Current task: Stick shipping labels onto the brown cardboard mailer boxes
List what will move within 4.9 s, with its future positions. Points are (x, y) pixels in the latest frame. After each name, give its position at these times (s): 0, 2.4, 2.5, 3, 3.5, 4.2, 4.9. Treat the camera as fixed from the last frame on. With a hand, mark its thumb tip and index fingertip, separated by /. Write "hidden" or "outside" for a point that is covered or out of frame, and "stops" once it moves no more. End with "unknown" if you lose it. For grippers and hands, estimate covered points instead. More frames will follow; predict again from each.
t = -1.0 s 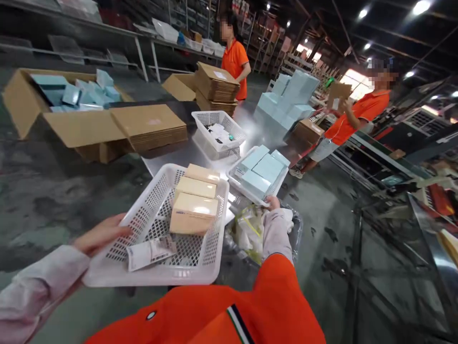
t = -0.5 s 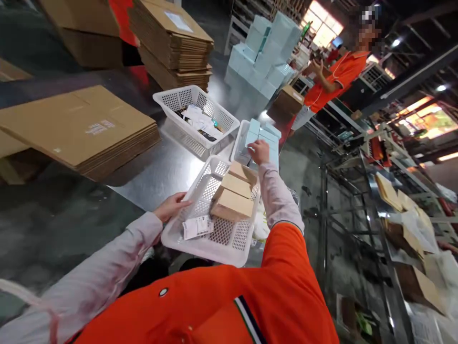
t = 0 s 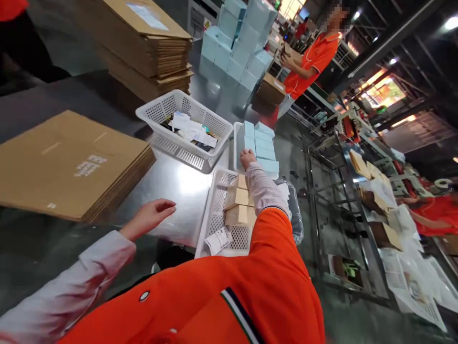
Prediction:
long folded strip of shipping labels: hidden (193, 172) (188, 164) (186, 154) (201, 188) (174, 196) (73, 171)
left hand: (178, 209)/(176, 209) (184, 162)/(188, 166) (178, 154)/(186, 158) (185, 163)/(182, 153) (196, 124)/(194, 124) (178, 174)/(175, 177) (72, 160)/(94, 155)
right hand: (244, 158)/(243, 161) (261, 172)/(260, 157) (245, 157)/(247, 153) (190, 162)/(190, 163) (208, 190)/(210, 195) (184, 189)/(185, 191) (148, 150)/(151, 151)

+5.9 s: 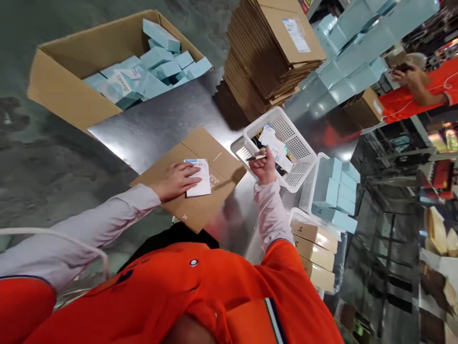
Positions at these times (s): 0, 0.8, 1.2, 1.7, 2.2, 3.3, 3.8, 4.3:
pen: (256, 158) (227, 168) (221, 170) stops
right hand: (268, 139)/(259, 154) (213, 161)/(219, 170) (207, 162)/(212, 174) (207, 163)/(211, 175) (207, 164)/(211, 175) (209, 163)/(214, 175) (209, 163)/(213, 174) (212, 161)/(215, 173)

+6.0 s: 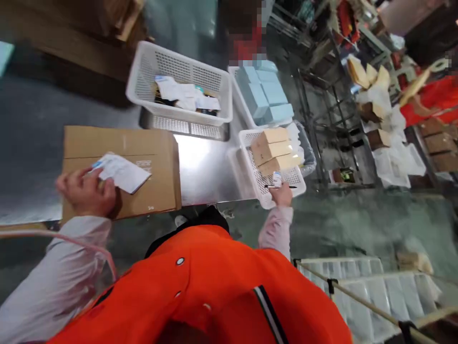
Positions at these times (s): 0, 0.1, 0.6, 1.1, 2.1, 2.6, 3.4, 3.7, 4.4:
small folded bundle of shipping labels: (276, 180) (259, 169) (118, 169) (117, 173) stops
pen: (281, 186) (262, 180) (166, 157) (135, 138) (123, 154) stops
right hand: (267, 187)/(277, 182) (251, 182)/(259, 171) (152, 149)/(154, 150) (108, 137)/(124, 146) (99, 159)/(118, 166) (101, 159)/(118, 165) (102, 157)/(121, 163) (100, 153)/(122, 159) (103, 153)/(122, 159)

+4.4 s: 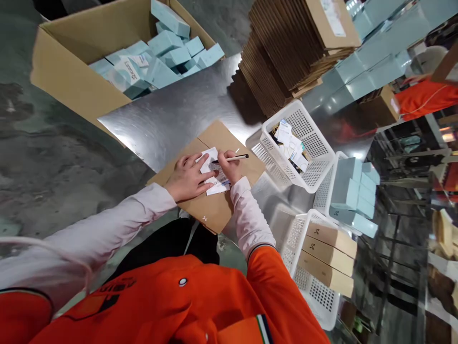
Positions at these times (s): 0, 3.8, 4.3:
long folded strip of shipping labels: hidden (205, 170) (223, 220)
small folded bundle of shipping labels: (213, 170) hidden (296, 277)
left hand: (212, 183)/(215, 174) (202, 165)/(196, 152) (226, 209)/(224, 197)
right hand: (220, 151)/(226, 164) (209, 178)/(218, 168) (228, 214)/(231, 212)

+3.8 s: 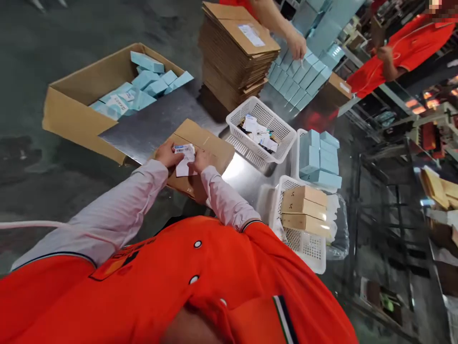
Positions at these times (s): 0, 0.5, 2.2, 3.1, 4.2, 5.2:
long folded strip of shipping labels: (185, 160) (202, 190) (240, 205) (199, 216) (144, 217) (169, 193)
left hand: (183, 156)/(176, 148) (200, 177)/(201, 173) unknown
right hand: (189, 164)/(195, 156) (206, 185)/(210, 185) (251, 192)/(254, 189) (197, 195)/(209, 190) (165, 197)/(164, 191) (194, 160)/(206, 152)

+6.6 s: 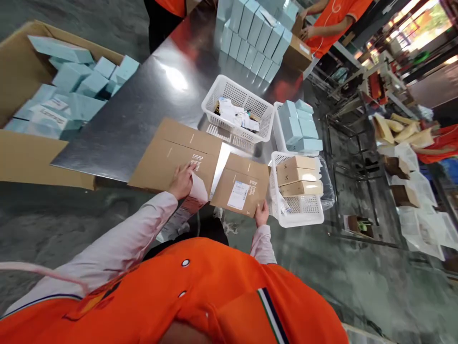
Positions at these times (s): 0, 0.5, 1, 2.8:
long folded strip of shipping labels: (188, 205) (152, 183) (118, 171) (102, 147)
stack of flat brown cardboard mailers: (177, 159) (128, 139) (116, 126) (116, 126)
left hand: (190, 176)/(197, 167) (148, 154)/(151, 151) (76, 136)/(69, 129) (97, 123)/(113, 129)

